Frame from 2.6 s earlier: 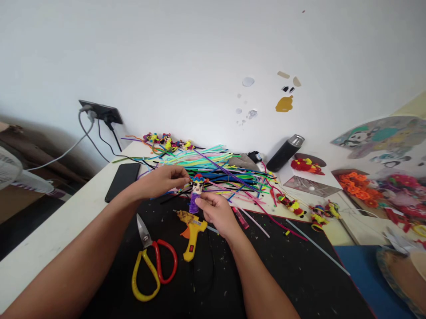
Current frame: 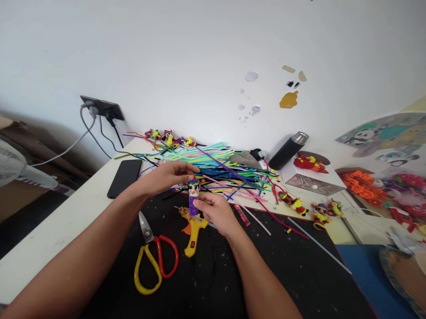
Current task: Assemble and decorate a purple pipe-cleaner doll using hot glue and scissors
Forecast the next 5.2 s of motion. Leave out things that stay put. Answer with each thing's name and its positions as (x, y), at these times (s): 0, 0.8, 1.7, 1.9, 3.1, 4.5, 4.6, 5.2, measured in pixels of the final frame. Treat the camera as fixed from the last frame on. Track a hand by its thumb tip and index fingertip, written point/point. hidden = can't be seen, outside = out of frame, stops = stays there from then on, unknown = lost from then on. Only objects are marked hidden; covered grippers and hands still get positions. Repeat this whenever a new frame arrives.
purple pipe-cleaner doll: (194, 196) (194, 196) (206, 185) (205, 184) (159, 179) (158, 183) stops
left hand: (198, 178)/(199, 175) (198, 179)/(199, 175) (202, 182)/(196, 182) (203, 193)/(195, 191) (158, 188)/(150, 192) (199, 194)/(198, 199) (202, 190)/(203, 194) (207, 177)/(205, 182)
right hand: (191, 201)/(194, 205) (191, 202)/(193, 205) (205, 188)/(204, 192) (204, 187)/(205, 192) (203, 188)/(200, 191) (217, 200)/(217, 206) (216, 202)/(214, 207) (223, 192)/(221, 192)

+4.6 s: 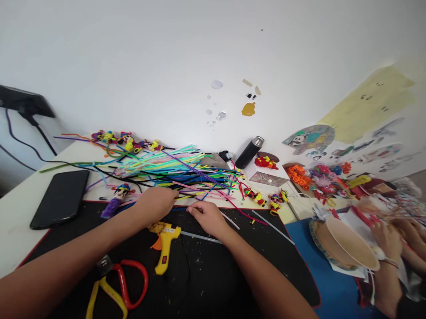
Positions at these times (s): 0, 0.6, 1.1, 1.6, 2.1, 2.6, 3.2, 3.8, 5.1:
purple pipe-cleaner doll: (116, 201) (116, 201) (116, 201) (116, 201) (116, 201) (116, 201) (116, 201) (116, 200) (185, 182)
yellow pipe cleaner: hidden (192, 182) (181, 178) (178, 183) (160, 154) (186, 196) (167, 225) (176, 236) (193, 204)
left hand: (173, 199)/(174, 202) (177, 185)/(175, 189) (175, 184)/(173, 188) (172, 184)/(171, 188) (154, 159)/(153, 162) (180, 204)/(173, 211) (169, 234)/(169, 245) (110, 211)/(104, 212) (187, 190)/(178, 195)
right hand: (188, 209)/(187, 214) (195, 196)/(194, 197) (187, 183)/(183, 189) (187, 174)/(186, 181) (212, 175)/(208, 181) (188, 184)/(181, 193) (173, 198)/(171, 213) (169, 213)/(167, 229) (189, 183)/(190, 194)

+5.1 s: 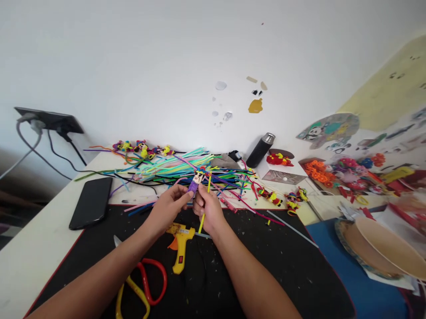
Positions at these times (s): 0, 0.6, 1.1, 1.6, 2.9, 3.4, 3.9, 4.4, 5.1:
purple pipe-cleaner doll: (196, 183) (200, 188) (199, 189) (198, 190) (199, 192) (198, 191) (189, 198) (184, 203) (182, 205)
yellow pipe cleaner: (205, 205) (210, 208) (208, 209) (208, 210) (210, 209) (209, 209) (204, 212) (201, 214) (199, 216)
left hand: (198, 192)/(190, 196) (200, 199)/(196, 199) (201, 201)/(195, 200) (202, 204)/(193, 202) (203, 204)/(193, 203) (202, 205)/(193, 204) (181, 184)/(182, 178) (181, 187)/(182, 184) (180, 188)/(181, 186)
right hand: (200, 184)/(201, 195) (203, 188)/(204, 201) (202, 189)/(203, 202) (201, 191)/(201, 200) (203, 190)/(202, 200) (202, 192)/(200, 200) (193, 199)/(196, 208) (187, 204)/(189, 210) (186, 207)/(187, 213)

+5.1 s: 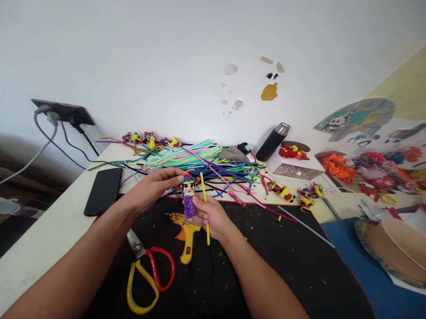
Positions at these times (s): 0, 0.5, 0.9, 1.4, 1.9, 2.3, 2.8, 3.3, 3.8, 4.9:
purple pipe-cleaner doll: (188, 197) (188, 197) (188, 198) (189, 200) (198, 191) (199, 186) (192, 174) (192, 177) (197, 185) (192, 182)
yellow pipe cleaner: (206, 208) (205, 209) (204, 209) (205, 208) (211, 204) (212, 204) (216, 202) (206, 206) (203, 208) (193, 192)
left hand: (187, 179)/(188, 178) (187, 179)/(190, 177) (188, 179)/(191, 179) (182, 171)/(183, 173) (201, 205)/(191, 213) (200, 198)/(193, 206) (195, 181)/(191, 186) (194, 183)/(189, 188) (199, 193)/(194, 196) (193, 179)/(188, 186)
right hand: (192, 198)/(194, 205) (190, 200)/(186, 202) (189, 199)/(185, 205) (190, 197)/(186, 205) (200, 188)/(197, 195) (199, 190)/(199, 194) (210, 181)/(200, 184) (202, 186)/(186, 205) (199, 186)/(189, 208) (194, 190)/(191, 203)

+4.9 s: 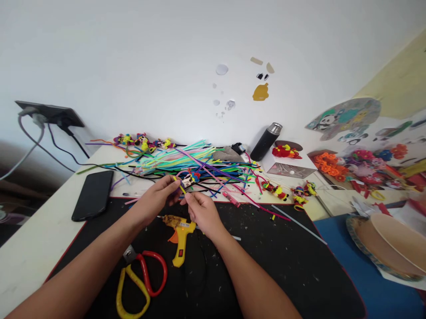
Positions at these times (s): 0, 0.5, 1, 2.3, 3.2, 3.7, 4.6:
purple pipe-cleaner doll: (184, 183) (183, 182) (183, 184) (180, 188) (174, 202) (174, 202) (180, 194)
yellow pipe cleaner: (185, 193) (185, 190) (187, 189) (182, 191) (173, 202) (175, 202) (180, 195)
left hand: (184, 180)/(181, 187) (185, 180)/(182, 187) (186, 180)/(183, 187) (183, 182)/(175, 195) (177, 196)/(174, 207) (179, 193)/(173, 204) (185, 203)/(185, 196)
right hand: (186, 191)/(183, 204) (187, 191)/(185, 203) (188, 191)/(186, 202) (184, 194)/(188, 203) (175, 207)/(178, 201) (176, 206)/(179, 201) unknown

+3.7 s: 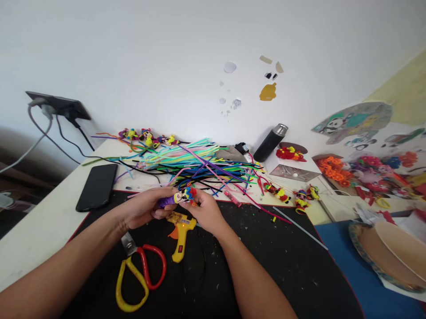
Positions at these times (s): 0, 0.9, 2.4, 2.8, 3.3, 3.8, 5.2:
purple pipe-cleaner doll: (176, 198) (182, 190) (185, 187) stops
yellow pipe cleaner: (176, 198) (182, 191) (189, 192) (188, 191) (187, 194) (188, 195) (201, 212)
left hand: (181, 190)/(175, 200) (187, 200)/(186, 193) (191, 187)/(185, 196) (191, 185)/(185, 194) (191, 186)/(183, 197) (191, 187)/(184, 197) (191, 192)/(187, 194)

